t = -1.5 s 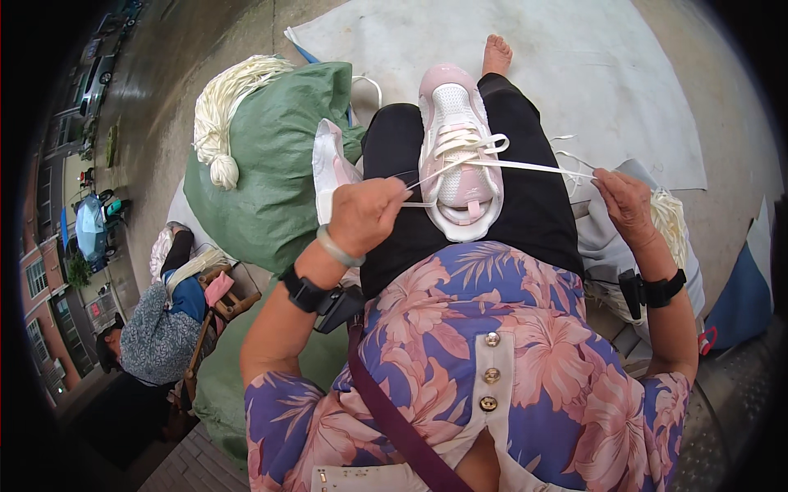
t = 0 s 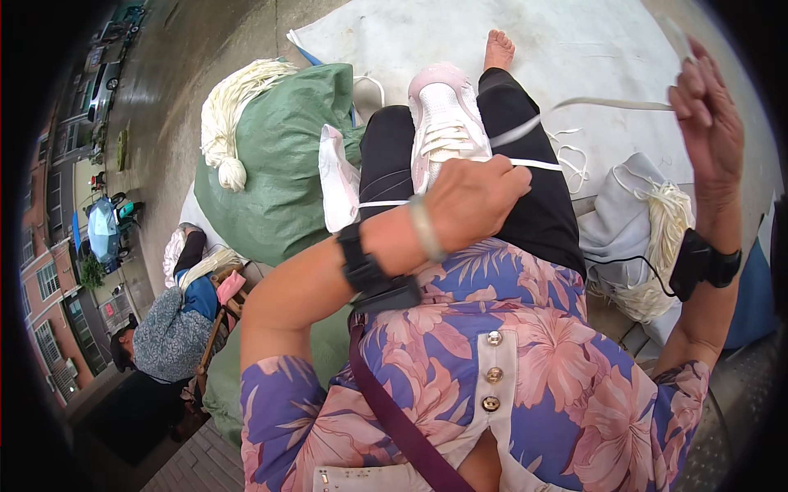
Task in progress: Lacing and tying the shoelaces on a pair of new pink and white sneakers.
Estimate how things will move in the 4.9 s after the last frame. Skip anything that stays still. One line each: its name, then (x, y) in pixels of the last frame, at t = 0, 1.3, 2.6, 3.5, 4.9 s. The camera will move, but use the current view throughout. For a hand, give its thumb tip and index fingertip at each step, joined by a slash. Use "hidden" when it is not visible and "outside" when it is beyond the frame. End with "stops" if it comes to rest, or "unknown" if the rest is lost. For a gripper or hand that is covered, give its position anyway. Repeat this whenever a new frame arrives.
pink and white sneaker upper: (448, 135) (454, 144) (454, 144) (461, 146) (467, 143)
white shoelace: (492, 143) (466, 140) (452, 144) (472, 141) (477, 133)
left hand: (519, 193)/(515, 188) (224, 207)/(231, 205) (261, 140)/(267, 127) (450, 169)/(445, 164) (465, 155)/(464, 150)
right hand: (704, 65)/(678, 34) (675, 114)/(664, 97) (587, 116)/(577, 110) (519, 152)/(510, 151) (495, 159)/(491, 148)

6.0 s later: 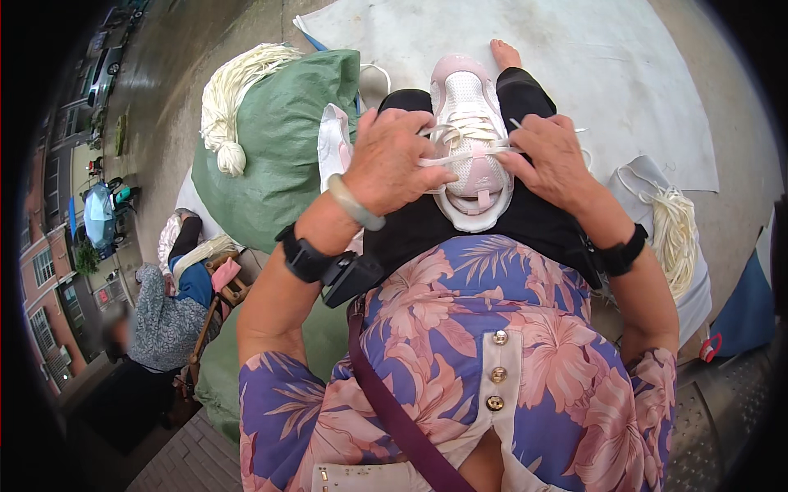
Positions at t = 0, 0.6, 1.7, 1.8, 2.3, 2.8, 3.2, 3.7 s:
left hand: (443, 177)/(415, 169) (432, 147)/(437, 133) (456, 163)/(462, 150) (453, 162)/(462, 149) (443, 162)/(458, 145) stops
right hand: (509, 157)/(519, 149) (615, 177)/(623, 183) (496, 155)/(497, 149) (494, 155)/(494, 148) (487, 164)/(484, 150) (490, 153)/(487, 145) (483, 151)/(490, 152) (488, 155)/(481, 138)

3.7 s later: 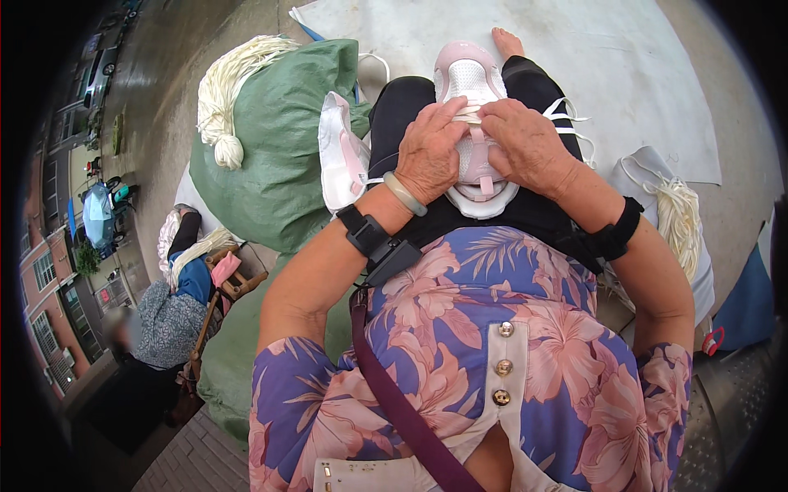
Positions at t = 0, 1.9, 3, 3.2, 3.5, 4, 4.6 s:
white shoelace: (470, 116) (469, 130) (474, 128) (478, 128) stops
left hand: (446, 145)/(466, 130) (307, 192)/(308, 186) (427, 139)/(430, 152) (434, 130)/(440, 140) (421, 134)/(428, 138) (431, 147)/(429, 143) (444, 148)/(445, 149)
right hand: (495, 142)/(489, 124) (586, 147)/(584, 142) (522, 127)/(515, 136) (520, 129)/(515, 130) (522, 134)/(519, 129) (528, 137)/(527, 136) (526, 142)/(528, 138)

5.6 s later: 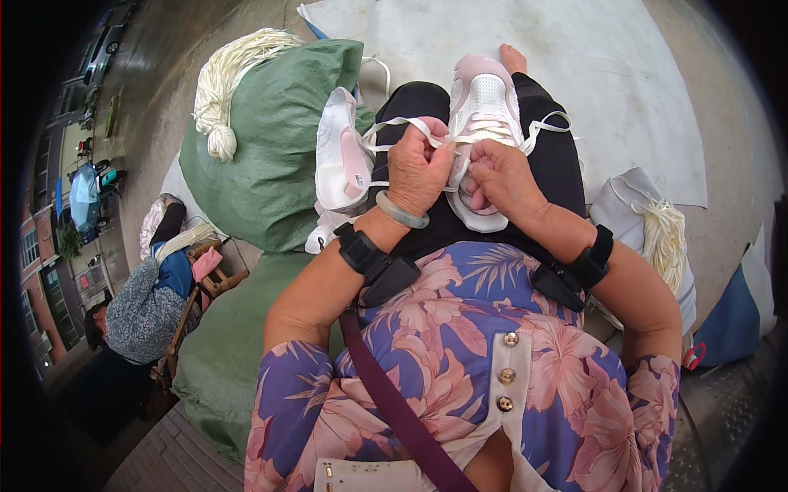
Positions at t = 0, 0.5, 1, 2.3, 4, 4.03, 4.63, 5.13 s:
white shoelace: (483, 132) (484, 129) (479, 141) (496, 133) (482, 151) (483, 151) (487, 148) (492, 136)
left hand: (452, 144)/(443, 132) (461, 142)/(458, 136) (398, 120)/(407, 124) (488, 159)/(488, 148) (427, 196)/(421, 174) (428, 199)/(424, 177) (416, 162)/(415, 157) (503, 172)/(497, 173)
right hand: (474, 170)/(466, 169) (472, 161)/(463, 161) (551, 195)/(552, 198) (500, 176)/(511, 147) (548, 199)/(544, 179) (555, 201)/(553, 185) (632, 182)/(635, 180) (528, 161)/(526, 172)

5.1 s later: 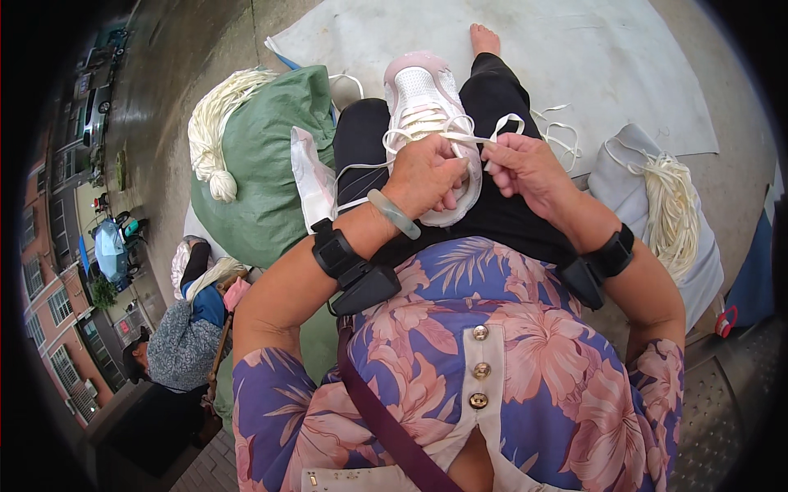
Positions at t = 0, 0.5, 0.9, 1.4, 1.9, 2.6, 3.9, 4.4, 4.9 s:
white shoelace: (446, 130) (441, 129) (437, 131) (442, 131) (442, 135) (447, 138) (451, 146) (438, 141) (442, 137)
left hand: (464, 163)/(461, 165) (454, 164)/(453, 162) (454, 165)/(459, 159) (465, 159)/(473, 161) (452, 170)/(454, 179) (396, 215)/(394, 216) (307, 185)/(301, 188) (410, 154)/(411, 159) (411, 148)/(408, 150)
right hand: (488, 146)/(490, 158) (475, 140)/(474, 138) (472, 146)/(477, 139) (471, 143)/(478, 144) (483, 127)/(482, 132) (514, 128)/(506, 125) (540, 118)/(539, 111) (448, 184)/(440, 186) (448, 172)/(442, 179)

